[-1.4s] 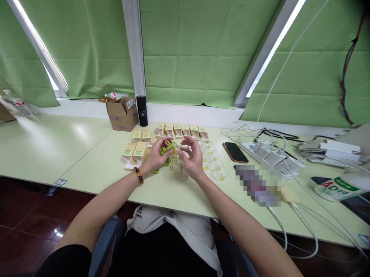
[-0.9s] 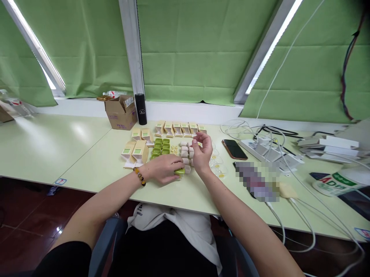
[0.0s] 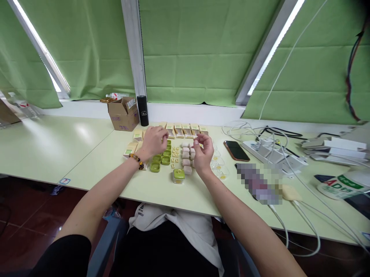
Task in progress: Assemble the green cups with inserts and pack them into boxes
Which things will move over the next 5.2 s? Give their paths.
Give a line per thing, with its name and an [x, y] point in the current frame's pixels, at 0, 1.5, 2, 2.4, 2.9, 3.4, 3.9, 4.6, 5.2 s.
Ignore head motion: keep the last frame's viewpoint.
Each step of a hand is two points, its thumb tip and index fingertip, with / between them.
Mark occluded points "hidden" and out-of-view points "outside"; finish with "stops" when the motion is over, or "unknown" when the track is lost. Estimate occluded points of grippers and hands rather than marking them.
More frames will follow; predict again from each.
small yellow paper box: [162, 127] [180, 134] [185, 132] [182, 142] [178, 153] [179, 146] [177, 140] [179, 141] [181, 142]
left hand: [165, 137]/[167, 139] [175, 164]/[183, 151] [178, 143]/[173, 132] [172, 146]/[166, 137] [165, 151]/[166, 155] [171, 154]/[168, 151] [169, 148]/[173, 138] [175, 150]/[176, 140] [182, 166]/[178, 135]
right hand: [196, 140]/[197, 136] [183, 142]/[179, 136] [184, 144]/[183, 140] [179, 153]/[182, 154] [181, 158]/[182, 160] [180, 163]/[173, 159] [185, 156]/[177, 144] [182, 151]/[180, 144] [184, 148]/[183, 141]

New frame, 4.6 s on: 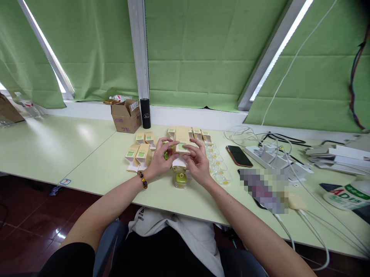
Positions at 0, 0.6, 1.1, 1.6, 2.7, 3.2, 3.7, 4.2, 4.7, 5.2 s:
assembled clear cup with green lid: [180, 180] [180, 180] [180, 180] [180, 180] [180, 180] [180, 180] [181, 180] [194, 159] [188, 162] [179, 169]
small yellow paper box: [182, 145] [185, 146] [181, 144] [180, 143] [181, 136] [169, 139] [167, 147] [172, 168] [176, 178] [175, 181]
left hand: [178, 154]/[179, 143] [185, 170]/[182, 139] [178, 154]/[177, 140] [177, 152]/[176, 140] [175, 151]/[173, 138] [173, 146]/[165, 136] [165, 154]/[162, 141] [168, 177]/[166, 158] [173, 187]/[171, 163] [173, 172]/[179, 169]
right hand: [184, 155]/[183, 147] [187, 152]/[186, 145] [187, 156]/[182, 145] [183, 158]/[180, 146] [181, 160]/[175, 147] [184, 162]/[178, 164] [181, 185]/[178, 174] [197, 161]/[192, 151] [190, 164]/[186, 154] [181, 173]/[176, 161]

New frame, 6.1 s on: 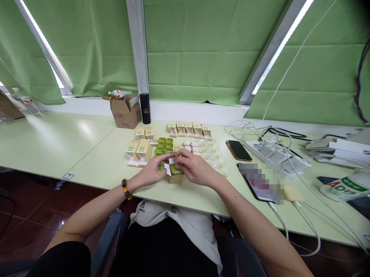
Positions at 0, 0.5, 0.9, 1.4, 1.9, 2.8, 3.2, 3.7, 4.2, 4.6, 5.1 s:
small yellow paper box: [175, 175] [176, 174] [176, 172] [177, 172] [176, 174] [176, 173] [176, 173] [178, 171] [180, 173] [169, 128] [163, 123]
left hand: [164, 170]/[177, 155] [166, 169]/[176, 155] [170, 166]/[170, 160] [173, 168]/[173, 162] [170, 169]/[173, 166] [170, 174]/[173, 173] [166, 174]/[175, 161] [166, 173]/[176, 158] [176, 175]/[187, 163] [167, 130]/[172, 119] [160, 130]/[165, 122]
right hand: [179, 165]/[176, 168] [180, 164]/[177, 169] [186, 164]/[182, 152] [182, 167]/[178, 159] [182, 171]/[182, 168] [183, 171]/[182, 176] [184, 175]/[180, 167] [190, 172]/[183, 161] [193, 157]/[187, 150] [192, 154]/[188, 145] [191, 156]/[186, 148]

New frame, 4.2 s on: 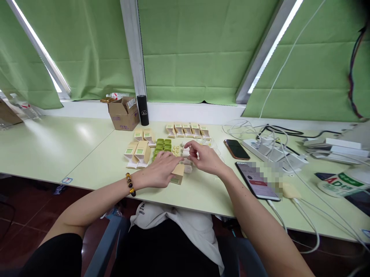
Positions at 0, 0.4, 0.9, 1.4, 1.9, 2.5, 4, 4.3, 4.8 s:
small yellow paper box: [177, 174] [166, 129] [161, 125] stops
green square cup lid: hidden [155, 166] [155, 166] [155, 166] [155, 166] [155, 166] [181, 148] [181, 148] [174, 143]
left hand: [174, 176]/[185, 163] [165, 132]/[169, 120] [158, 131]/[163, 123] [160, 140]/[163, 136] [161, 137]/[165, 130] [157, 145]/[158, 148] [176, 150]/[176, 151] [176, 150]/[176, 137] [175, 150]/[178, 138]
right hand: [191, 157]/[185, 150] [190, 154]/[186, 146] [189, 156]/[184, 149] [186, 158]/[183, 151] [186, 159]/[183, 152] [180, 162]/[178, 164] [181, 154]/[183, 143] stops

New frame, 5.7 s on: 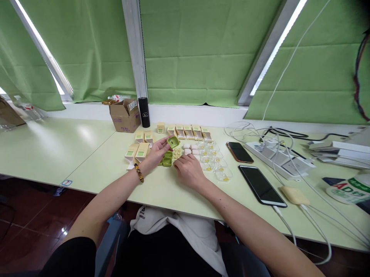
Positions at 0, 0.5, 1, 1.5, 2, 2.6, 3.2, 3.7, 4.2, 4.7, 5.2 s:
green square cup lid: [173, 142] [176, 147] [178, 149] [179, 151] [179, 153] [180, 156] [180, 154] [181, 153] [181, 153] [181, 152] [182, 150]
small yellow loop: [175, 164] [182, 155] [186, 150] [183, 152] [181, 154] [181, 157] [179, 154] [177, 153] stops
left hand: [173, 145]/[175, 136] [177, 149]/[179, 141] [177, 151]/[181, 143] [178, 153]/[184, 145] [179, 156]/[185, 148] [181, 159]/[186, 151] [179, 156]/[181, 148] [179, 153]/[178, 143] [176, 151]/[175, 153] [174, 149]/[172, 152] [171, 147]/[173, 146]
right hand: [178, 166]/[176, 169] [183, 154]/[183, 152] [187, 149]/[187, 147] [184, 152]/[183, 151] [183, 154]/[180, 154] [183, 155]/[181, 157] [185, 157]/[181, 154] [181, 157]/[182, 147] [181, 157]/[181, 148] [180, 156]/[183, 147] [183, 155]/[183, 144]

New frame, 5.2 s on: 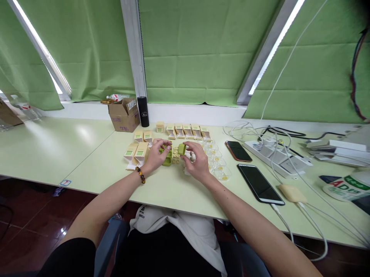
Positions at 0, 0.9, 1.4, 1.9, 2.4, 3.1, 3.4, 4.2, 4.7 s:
green square cup lid: [182, 149] [179, 152] [178, 151] [178, 151] [177, 146] [180, 151] [178, 151] [167, 141] [170, 142]
small yellow loop: [175, 149] [174, 151] [173, 151] [173, 151] [172, 146] [177, 150] [175, 151] [173, 141] hidden
white cup insert: [187, 171] [187, 171] [187, 171] [187, 171] [187, 171] [187, 171] [187, 171] [188, 171] [185, 155]
left hand: [170, 146]/[172, 145] [180, 156]/[179, 145] [179, 156]/[179, 145] [180, 156]/[179, 145] [174, 146]/[172, 147] [175, 152]/[177, 139] [178, 155]/[181, 145] [166, 142]/[170, 141] [169, 144]/[170, 137]
right hand: [182, 154]/[182, 144] [182, 156]/[176, 152] [182, 156]/[176, 153] [182, 156]/[176, 153] [182, 158]/[180, 147] [182, 154]/[181, 145] [185, 152]/[184, 144] [188, 174]/[188, 167] [185, 154]/[184, 151]

